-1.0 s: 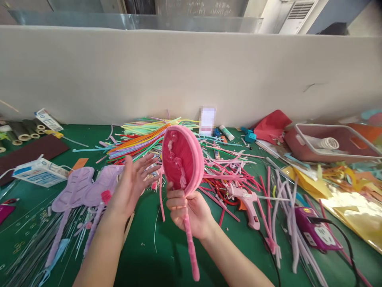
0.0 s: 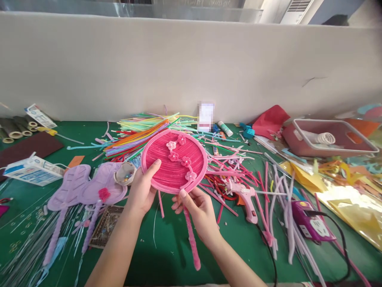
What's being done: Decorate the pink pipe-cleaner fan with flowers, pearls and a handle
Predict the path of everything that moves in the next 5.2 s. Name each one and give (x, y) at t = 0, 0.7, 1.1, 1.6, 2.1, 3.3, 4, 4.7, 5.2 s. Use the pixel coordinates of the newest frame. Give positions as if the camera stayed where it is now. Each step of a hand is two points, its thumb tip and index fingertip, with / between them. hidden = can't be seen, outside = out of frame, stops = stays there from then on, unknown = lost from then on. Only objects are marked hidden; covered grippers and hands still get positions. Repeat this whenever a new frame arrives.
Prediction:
pink pipe-cleaner fan: (174, 163) (171, 161) (170, 160) (167, 162) (168, 162) (167, 157) (169, 148) (166, 147) (171, 146)
white pearl bead: (182, 191) (178, 187) (178, 186) (179, 185) (176, 187) (181, 183) (183, 179) (179, 177) (179, 180)
left hand: (162, 160)/(163, 157) (159, 156)/(158, 152) (158, 155)/(157, 152) (160, 155)/(157, 154) (160, 155)/(158, 154) (155, 155)/(152, 150) (175, 173)/(156, 152) (177, 175)/(150, 161) (177, 179)/(149, 166)
right hand: (180, 190)/(177, 196) (183, 187)/(175, 189) (182, 183)/(175, 191) (183, 190)/(180, 185) (184, 189)/(179, 188) (184, 183)/(179, 184) (183, 173)/(179, 178) (184, 182)/(179, 178) (182, 186)/(182, 180)

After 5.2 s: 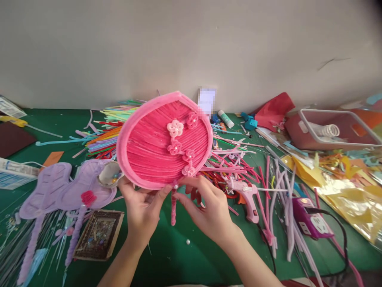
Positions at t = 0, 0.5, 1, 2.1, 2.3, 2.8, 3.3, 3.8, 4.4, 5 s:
pink pipe-cleaner fan: (165, 143) (166, 147) (140, 163) (134, 168) (166, 150) (160, 157) (163, 157) (162, 155) (161, 158) (164, 161)
white pearl bead: (176, 187) (175, 185) hidden hidden (170, 193) (174, 186) (174, 189) (175, 184) (168, 185) (175, 190)
left hand: (173, 185)/(138, 169) (171, 176)/(143, 155) (166, 178)/(171, 166) unknown
right hand: (179, 193)/(179, 187) (176, 188)/(179, 182) (177, 194)/(174, 186) (160, 212)/(165, 192) (169, 197)/(169, 195) (178, 193)/(174, 193) (176, 194)/(178, 192) (177, 187)/(176, 191) (179, 192)/(178, 192) (180, 192)/(177, 194)

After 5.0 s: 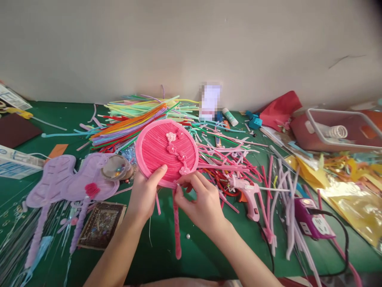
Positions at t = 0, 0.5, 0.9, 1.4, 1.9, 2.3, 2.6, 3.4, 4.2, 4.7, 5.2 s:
pink pipe-cleaner fan: (167, 155) (157, 153) (165, 158) (171, 161) (173, 161) (170, 160) (169, 158) (163, 156) (167, 157) stops
pink hot glue gun: (247, 189) (247, 189) (247, 189) (247, 189) (247, 189) (247, 189) (247, 189) (276, 194) (215, 179) stops
white pearl bead: (177, 184) (184, 204) stops
left hand: (169, 164)/(160, 150) (160, 162)/(150, 146) (165, 165)/(156, 149) (171, 169)/(168, 161) (171, 166)/(167, 156) (167, 166)/(163, 151) (169, 166)/(163, 151) (166, 163)/(158, 150) (169, 164)/(160, 151) stops
right hand: (183, 187)/(179, 188) (188, 205)/(185, 207) (183, 188)/(174, 184) (183, 186)/(176, 191) (181, 187)/(175, 192) (176, 191)/(172, 190) (178, 189)/(172, 189) (257, 199)/(278, 200) (216, 191)/(223, 189) stops

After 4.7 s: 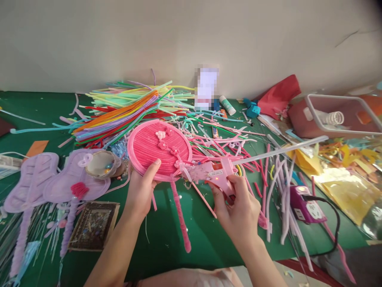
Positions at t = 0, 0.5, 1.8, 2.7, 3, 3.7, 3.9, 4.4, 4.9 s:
pink pipe-cleaner fan: (160, 152) (160, 153) (141, 152) (154, 156) (153, 156) (150, 153) (151, 154) (146, 150) (148, 151)
pink hot glue gun: (214, 174) (212, 173) (233, 174) stops
white pearl bead: (180, 197) (180, 197) (180, 198) (166, 185) (164, 186) stops
left hand: (162, 159)/(152, 145) (162, 159)/(154, 146) (143, 158)/(136, 147) (151, 166)/(150, 158) (149, 165)/(149, 158) (145, 164)/(143, 153) (146, 164)/(144, 154) (139, 162)/(136, 151) (140, 160)/(137, 149)
right hand: (216, 185)/(222, 183) (215, 186)/(221, 182) (183, 198)/(179, 197) (171, 184)/(164, 184) (170, 185)/(163, 186) (168, 186)/(163, 185) (168, 186)/(164, 185) (172, 177)/(170, 180) (162, 181)/(164, 183)

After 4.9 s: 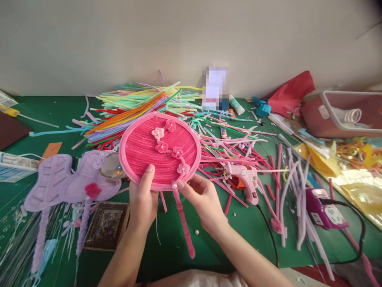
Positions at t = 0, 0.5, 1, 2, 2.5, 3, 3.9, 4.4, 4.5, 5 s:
pink pipe-cleaner fan: (160, 152) (158, 152) (157, 151) (155, 152) (154, 152) (148, 151) (137, 147) (139, 148) (139, 146) (142, 148)
white pearl bead: (174, 186) (173, 184) (171, 181) (171, 181) (171, 179) (168, 177) (159, 168) (160, 169) (161, 170) (166, 173)
left hand: (153, 162)/(148, 150) (151, 162)/(146, 149) (150, 160)/(142, 146) (148, 161)/(143, 148) (148, 160)/(141, 148) (146, 160)/(140, 148) (132, 154)/(136, 148) (133, 156)/(135, 148) (135, 157)/(135, 148) (142, 159)/(139, 149)
right hand: (175, 183)/(175, 185) (182, 178)/(178, 178) (199, 177)/(197, 196) (173, 195)/(176, 190) (180, 193)/(184, 182) (193, 198)/(189, 190) (168, 183)/(167, 185) (174, 175)/(167, 178) (183, 170)/(174, 175) (164, 194)/(162, 176)

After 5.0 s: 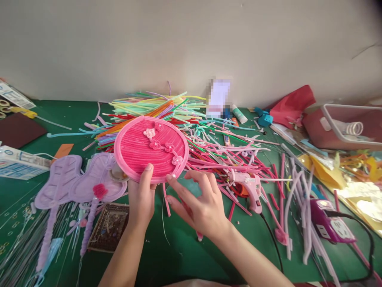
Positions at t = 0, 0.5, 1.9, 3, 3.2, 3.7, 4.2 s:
white pearl bead: (173, 176) (180, 185) (178, 183) (182, 181) (182, 181) (173, 180) (175, 180)
left hand: (152, 161)/(148, 152) (150, 166)/(149, 155) (150, 166)/(148, 157) (159, 169)/(161, 179) (156, 171)/(159, 181) (143, 161)/(147, 154) (144, 161)/(149, 155)
right hand: (171, 196)/(170, 179) (191, 207)/(182, 193) (197, 186)/(194, 189) (194, 189)/(184, 185) (191, 186)/(184, 185) (211, 201)/(211, 220) (199, 191)/(194, 192)

